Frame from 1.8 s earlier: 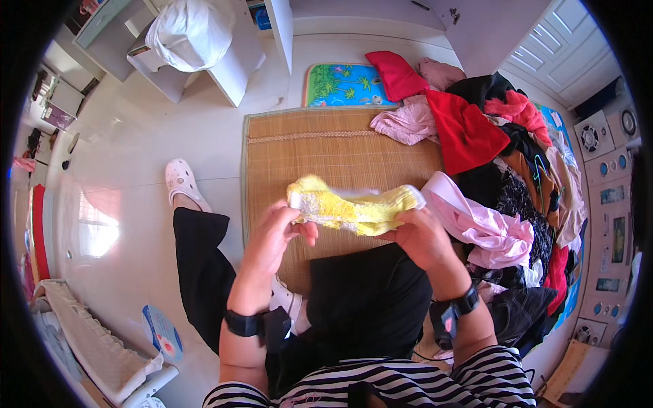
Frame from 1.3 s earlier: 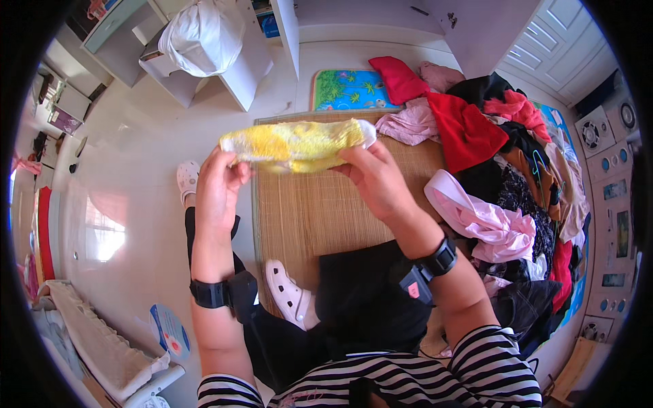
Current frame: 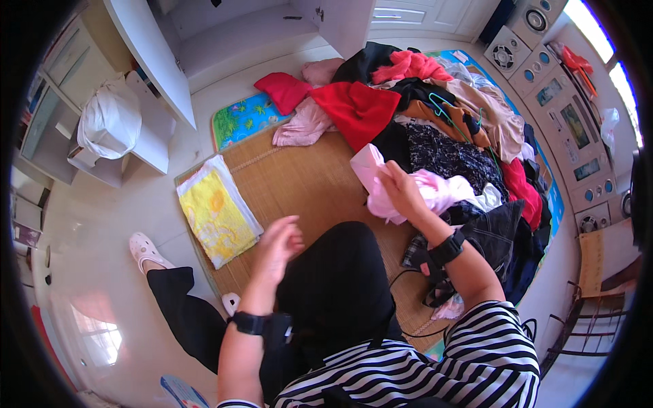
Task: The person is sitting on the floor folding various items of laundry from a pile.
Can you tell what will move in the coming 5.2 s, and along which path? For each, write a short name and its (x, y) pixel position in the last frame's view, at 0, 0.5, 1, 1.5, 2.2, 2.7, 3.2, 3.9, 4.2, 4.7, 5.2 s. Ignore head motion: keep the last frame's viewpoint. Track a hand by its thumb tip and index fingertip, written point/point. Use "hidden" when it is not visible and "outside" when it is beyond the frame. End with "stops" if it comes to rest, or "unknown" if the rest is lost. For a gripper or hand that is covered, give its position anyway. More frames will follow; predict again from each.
pink hooded zip jacket: (416, 191) (390, 286) (329, 333) (305, 303) (210, 390) outside (167, 357) (139, 381) (163, 403) (145, 407) (123, 353)
left hand: (292, 227)/(296, 218) (254, 209)/(262, 201) (102, 229)/(127, 204) (185, 194)/(215, 188) (201, 212)/(208, 202) (228, 209)/(232, 179) (166, 217)/(172, 174) (161, 194)/(160, 181) (202, 198)/(206, 200) (182, 255)/(181, 256) (168, 280)/(155, 254)
right hand: (383, 176)/(386, 175) (383, 243)/(386, 199) (427, 137)/(417, 116) (487, 82)/(463, 71) (302, 212)/(301, 190) (267, 214)/(258, 189) (214, 225)/(207, 210) (179, 179)/(178, 161) (216, 197)/(220, 185) (229, 256)/(211, 251) (249, 134)/(235, 119)

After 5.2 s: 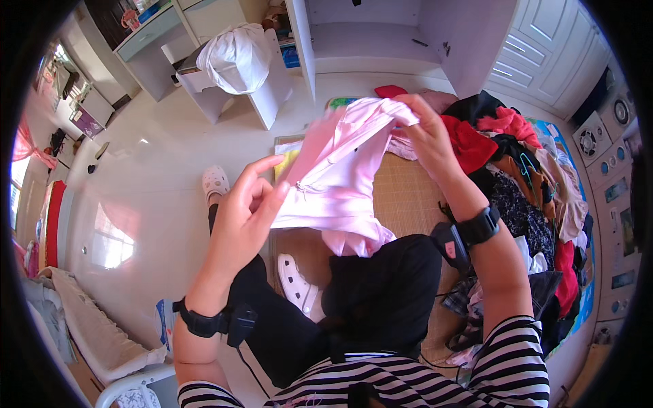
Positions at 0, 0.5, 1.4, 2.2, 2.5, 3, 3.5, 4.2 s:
pink hooded zip jacket: (342, 178) (344, 167) (363, 143) (388, 109) (375, 109) (376, 102) (342, 171) (338, 181)
left hand: (289, 195)/(282, 170) (254, 133)/(257, 130) (242, 84)/(269, 76) (188, 9)/outside (216, 63)/(211, 58) (112, 77)/(131, 64) (282, 124)/(284, 128) (315, 255)/(303, 246)
right hand: (397, 120)/(391, 103) (446, 98)/(434, 96) (491, 64)/(461, 64) unknown

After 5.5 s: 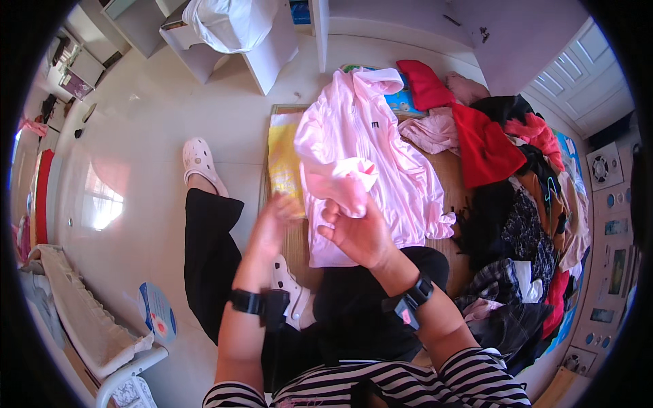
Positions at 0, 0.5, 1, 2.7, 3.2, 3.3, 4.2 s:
pink hooded zip jacket: (362, 173) (367, 169) (362, 159) (356, 170) (372, 163) (365, 162) (349, 168)
left hand: (275, 193)/(292, 194) (318, 159)/(343, 155) (306, 133)/(316, 127) (304, 243)/(290, 224) (428, 231)/(418, 188) (405, 213)/(400, 190) (280, 163)/(279, 156)
right hand: (356, 189)/(332, 193) (356, 162)/(350, 147) (441, 150)/(436, 150) (511, 220)/(511, 215) (447, 203)/(444, 199) (403, 228)/(402, 224) (427, 167)/(416, 162)

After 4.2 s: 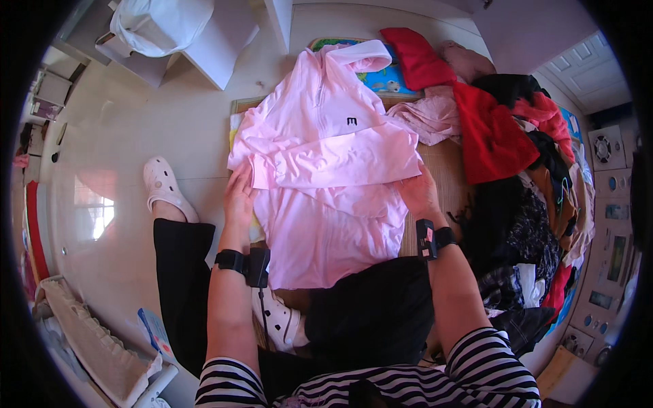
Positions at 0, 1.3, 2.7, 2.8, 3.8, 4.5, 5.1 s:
pink hooded zip jacket: (326, 171) (334, 199) (324, 166) (328, 165) (331, 165) (322, 160) (331, 172)
left hand: (245, 175)/(244, 164) (260, 278)/(260, 274) (284, 197)/(279, 182) (289, 194)/(283, 178) (260, 140)/(262, 139) (280, 155)/(292, 154) (307, 178)/(303, 173)
right hand: (421, 162)/(409, 155) (434, 258)/(431, 249) (367, 141)/(365, 133) (365, 132)/(362, 123) (383, 135)/(386, 135) (361, 103)/(353, 97) (363, 180)/(371, 180)

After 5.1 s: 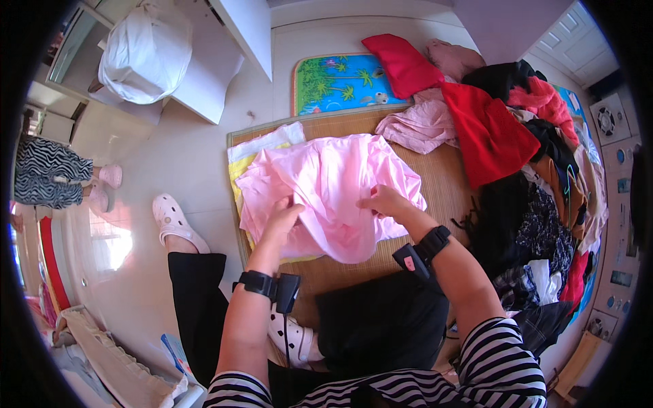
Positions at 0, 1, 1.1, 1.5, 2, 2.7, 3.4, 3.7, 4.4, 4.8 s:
pink hooded zip jacket: (329, 194) (331, 191) (326, 192) (327, 193) (333, 191) (333, 192) (374, 184) (370, 184) (365, 180) (363, 173)
left hand: (305, 202)/(302, 197) (279, 184)/(276, 174) (289, 180)/(282, 164) (247, 202)/(236, 199) (274, 227)/(268, 229) (264, 212)/(263, 208) (373, 214)/(364, 199) (357, 195)/(343, 181) (360, 197)/(346, 187) (378, 196)/(373, 175)
right hand: (361, 198)/(370, 196) (377, 167)/(381, 152) (361, 176)/(362, 153) (366, 178)/(368, 156) (325, 229)/(324, 221) (329, 225)/(325, 222) (398, 197)/(421, 183) (384, 194)/(392, 175) (367, 85)/(363, 84) (389, 172)/(399, 152)

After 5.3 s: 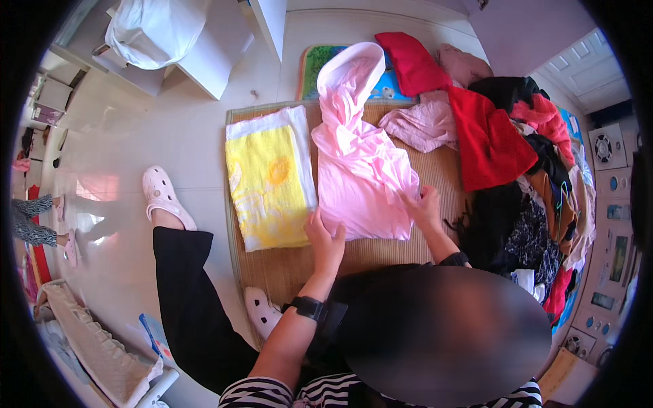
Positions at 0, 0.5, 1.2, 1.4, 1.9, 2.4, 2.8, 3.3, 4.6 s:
pink hooded zip jacket: (362, 171) (420, 210) (245, 163) (259, 172) (278, 174) (271, 171) (269, 180) stops
left hand: (346, 226)/(326, 211) (375, 248)/(379, 199) (165, 144)/(183, 136) (219, 190)/(229, 179) (261, 196)/(259, 191) (279, 201)/(266, 179) (267, 201)/(260, 182) (334, 269)/(333, 242) (374, 337)/(381, 309)
right hand: (414, 192)/(429, 185) (521, 208)/(491, 184) (279, 113)/(271, 110) (283, 163)/(284, 155) (294, 190)/(310, 176) (287, 211)/(283, 186) (333, 240)/(329, 215) (494, 332)/(523, 325) unknown

